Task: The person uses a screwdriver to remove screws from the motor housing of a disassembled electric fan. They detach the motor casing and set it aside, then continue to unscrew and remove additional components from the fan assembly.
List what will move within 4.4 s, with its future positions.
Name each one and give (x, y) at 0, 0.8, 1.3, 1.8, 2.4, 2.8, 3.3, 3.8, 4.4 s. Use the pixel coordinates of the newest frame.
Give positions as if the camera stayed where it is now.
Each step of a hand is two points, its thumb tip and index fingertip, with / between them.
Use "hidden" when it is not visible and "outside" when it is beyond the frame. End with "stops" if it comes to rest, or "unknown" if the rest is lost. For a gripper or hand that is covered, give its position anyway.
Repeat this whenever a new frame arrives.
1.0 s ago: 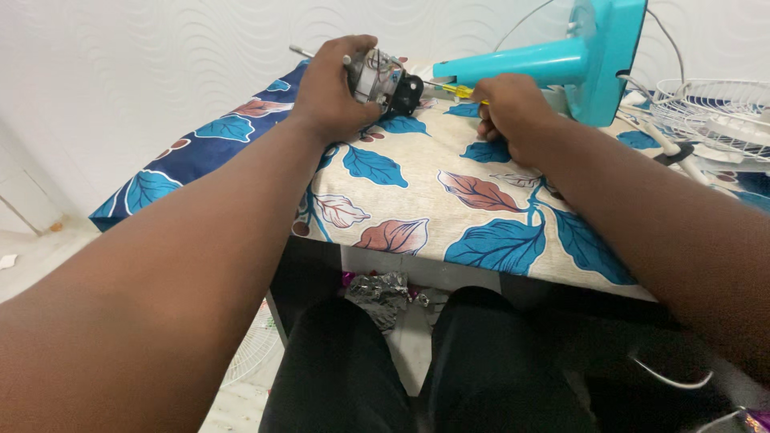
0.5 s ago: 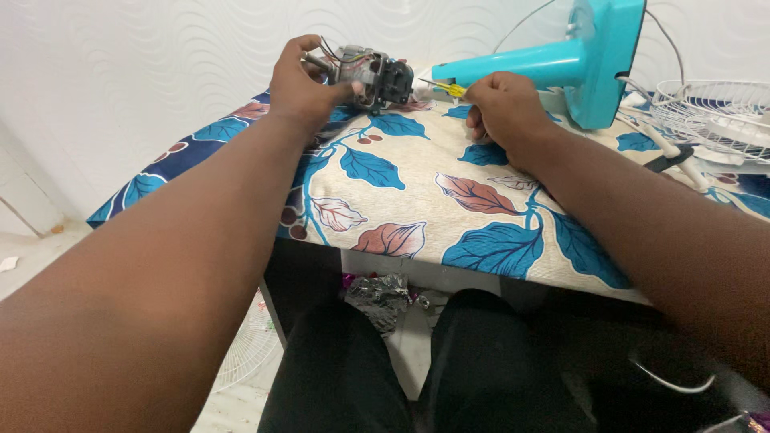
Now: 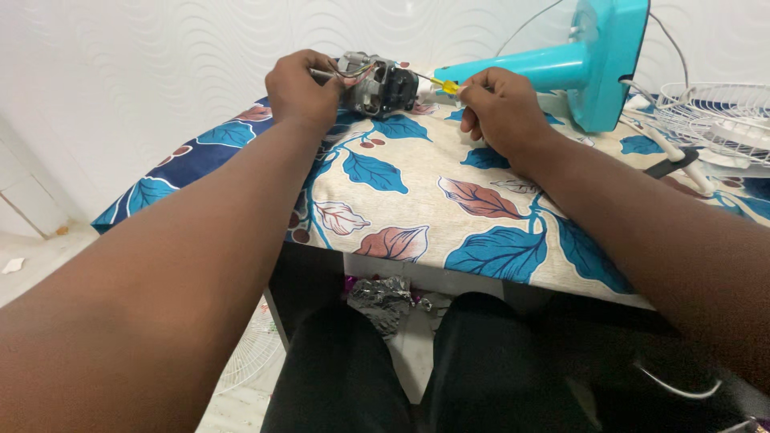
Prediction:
grey and black fan motor: (375, 85) (373, 85) (377, 83) (394, 81) (369, 71) stops
yellow-handled screwdriver: (448, 87) (433, 85) (423, 86) (416, 86) (419, 100) (421, 97) (424, 94) (422, 90) (415, 89)
left hand: (337, 82)/(332, 71) (327, 98)/(334, 76) (325, 92)/(329, 65) (382, 63)/(382, 71) (419, 85)/(417, 103) (418, 83)/(417, 103) (420, 82)/(419, 104) (412, 79)/(418, 97) (408, 77)/(412, 93)
right hand: (463, 89)/(460, 97) (446, 94)/(448, 96) (432, 95)/(437, 98) (426, 79)/(439, 103) (419, 110)/(427, 112) (421, 109)/(433, 117) (421, 104)/(430, 110) (420, 99)/(432, 99) (417, 98)/(441, 110)

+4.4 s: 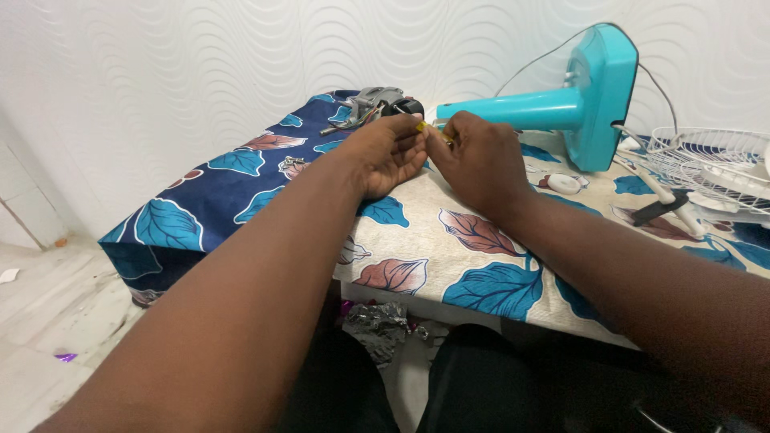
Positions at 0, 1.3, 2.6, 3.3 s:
left hand: (418, 114)/(422, 129) (375, 116)/(382, 140) (376, 117)/(375, 140) (376, 122)/(377, 134)

